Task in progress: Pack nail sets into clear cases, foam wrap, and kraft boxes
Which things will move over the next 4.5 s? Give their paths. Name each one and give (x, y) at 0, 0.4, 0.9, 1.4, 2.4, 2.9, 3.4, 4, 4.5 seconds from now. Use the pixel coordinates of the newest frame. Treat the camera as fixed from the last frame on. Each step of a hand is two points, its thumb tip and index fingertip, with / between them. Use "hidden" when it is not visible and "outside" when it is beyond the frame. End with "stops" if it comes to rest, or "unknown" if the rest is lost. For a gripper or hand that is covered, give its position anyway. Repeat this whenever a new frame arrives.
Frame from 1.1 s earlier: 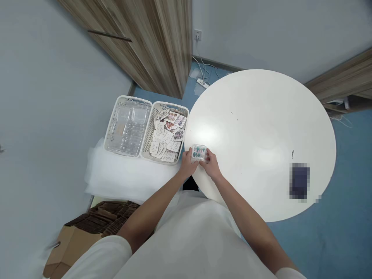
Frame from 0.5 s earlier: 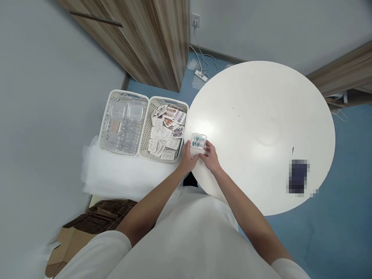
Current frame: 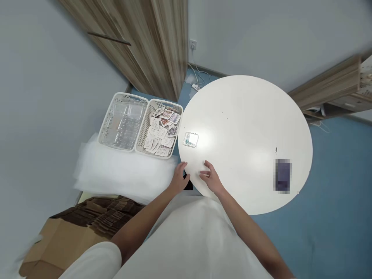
white foam wrap sheet: hidden hidden hidden hidden (132, 176) (128, 182) (127, 187) (146, 182) (212, 186)
left hand: (188, 174)/(187, 163) (187, 204)/(185, 193) (169, 223)/(164, 207) (142, 210)/(136, 195) (129, 172)/(133, 172) (123, 178)/(127, 181) (128, 191)/(132, 192) (153, 193)/(147, 185) (196, 184)/(188, 169)
right hand: (201, 175)/(205, 161) (208, 191)/(205, 181) (184, 204)/(182, 194) (149, 202)/(149, 191) (138, 180)/(128, 173) (130, 180)/(131, 164) (129, 182)/(130, 173) (166, 200)/(160, 188) (237, 205)/(236, 193)

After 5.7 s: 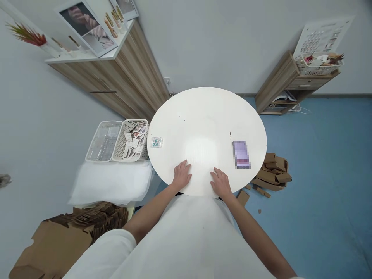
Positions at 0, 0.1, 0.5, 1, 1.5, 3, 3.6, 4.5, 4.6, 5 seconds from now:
clear plastic case with teal nail set: (156, 143) (156, 143) (156, 143) (156, 143) (156, 143) (200, 166) (200, 168) (199, 173) stops
left hand: (190, 174)/(192, 165) (190, 178)/(194, 169) (190, 176)/(193, 166) (190, 176)/(193, 166) (165, 164)/(161, 155) (195, 176)/(198, 169) (193, 181)/(195, 171) (192, 184)/(197, 174) stops
right hand: (213, 182)/(210, 173) (212, 182)/(208, 174) (209, 179)/(207, 172) (209, 178)/(208, 172) (188, 168)/(188, 161) (204, 180)/(205, 169) (205, 184)/(203, 173) (204, 185)/(203, 173) (203, 184)/(200, 173) (203, 181)/(199, 175)

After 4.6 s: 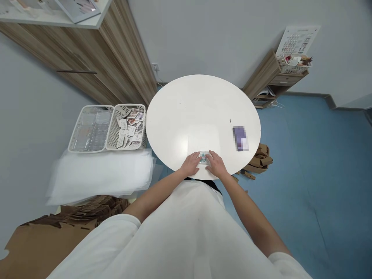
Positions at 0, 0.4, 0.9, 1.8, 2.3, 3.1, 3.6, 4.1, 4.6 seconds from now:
white foam wrap sheet: (203, 148) (204, 148) (202, 149) (199, 147) (199, 148) (201, 150) (199, 152) (196, 150) (196, 149)
left hand: (198, 170)/(204, 159) (199, 170)/(204, 160) (198, 165)/(200, 161) (191, 150)/(192, 149) (201, 161)/(204, 153) (201, 167)/(208, 154) (199, 173)/(206, 159) (199, 172)/(202, 157) (194, 171)/(201, 162)
right hand: (208, 167)/(205, 157) (208, 165)/(203, 160) (207, 170)/(204, 160) (210, 150)/(206, 148) (208, 149)/(204, 148) (213, 155)/(216, 150) (210, 159)/(212, 157) (205, 157)/(204, 157) (204, 159)/(203, 152)

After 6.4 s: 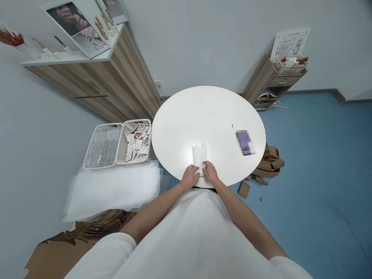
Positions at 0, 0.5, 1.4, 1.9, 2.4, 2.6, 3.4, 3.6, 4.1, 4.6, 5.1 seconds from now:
white foam wrap sheet: (200, 159) (200, 159) (203, 164) (203, 163) (202, 163) (203, 162) (202, 163) (203, 162) (198, 161) (170, 148) (163, 141)
left hand: (199, 174)/(201, 169) (199, 175)/(202, 166) (199, 170)/(199, 167) (199, 168)/(197, 159) (200, 170)/(197, 161) (200, 168)/(196, 161) (201, 169)/(192, 165) (201, 168)/(191, 164) (197, 169)/(196, 163) (169, 158)/(164, 150) (166, 152)/(159, 145)
right hand: (205, 170)/(203, 164) (205, 175)/(200, 165) (207, 165)/(206, 166) (208, 175)/(207, 165) (209, 175)/(207, 164) (209, 175)/(207, 164) (221, 176)/(218, 168) (216, 173)/(213, 165) (203, 165)/(204, 160) (170, 151)/(174, 146) (161, 147)/(167, 140)

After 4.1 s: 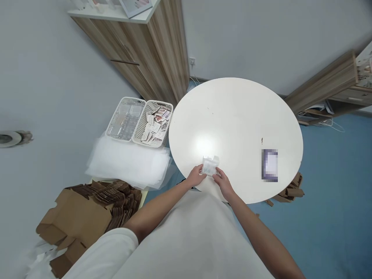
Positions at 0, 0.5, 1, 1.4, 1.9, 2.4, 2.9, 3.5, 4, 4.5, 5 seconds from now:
white foam wrap sheet: (209, 166) (185, 142) (181, 132) stops
left hand: (206, 175)/(207, 167) (181, 152)/(179, 142) (180, 145)/(175, 135) (179, 148)/(171, 135) (179, 166)/(173, 155) (180, 190)/(177, 181) (151, 197)/(149, 188) (100, 231)/(96, 224) (101, 235)/(106, 228) (89, 238)/(99, 233) (96, 247)/(103, 237)
right hand: (214, 174)/(216, 167) (184, 148)/(190, 142) (177, 140)/(185, 133) (177, 143)/(185, 134) (199, 171)/(201, 159) (196, 181)/(194, 176) (162, 185)/(165, 179) (106, 221)/(102, 211) (104, 214)/(102, 205) (117, 240)/(111, 232) (96, 216)/(97, 195)

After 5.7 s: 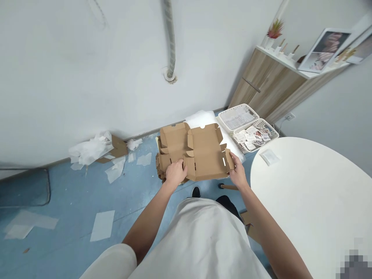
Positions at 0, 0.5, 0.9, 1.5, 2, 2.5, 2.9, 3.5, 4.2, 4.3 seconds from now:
kraft cardboard box blank: (207, 153) (266, 172) (301, 213) (296, 215) (290, 211) (296, 213) (295, 212) (286, 205) (289, 210) (288, 209)
left hand: (186, 167)/(183, 167) (240, 167)/(240, 162) (279, 192)/(273, 186) (280, 208)/(279, 193) (267, 212)/(275, 210) (276, 211)/(295, 206) (274, 209)/(293, 205) (266, 200)/(264, 185) (281, 206)/(276, 201) (277, 205)/(274, 203)
right hand: (228, 167)/(231, 153) (300, 203)/(298, 193) (336, 265)/(328, 249) (320, 255)/(334, 255) (320, 228)/(318, 221) (321, 235)/(317, 223) (305, 233)/(322, 224) (287, 232)/(305, 217) (281, 231)/(300, 217) (281, 234)/(299, 217)

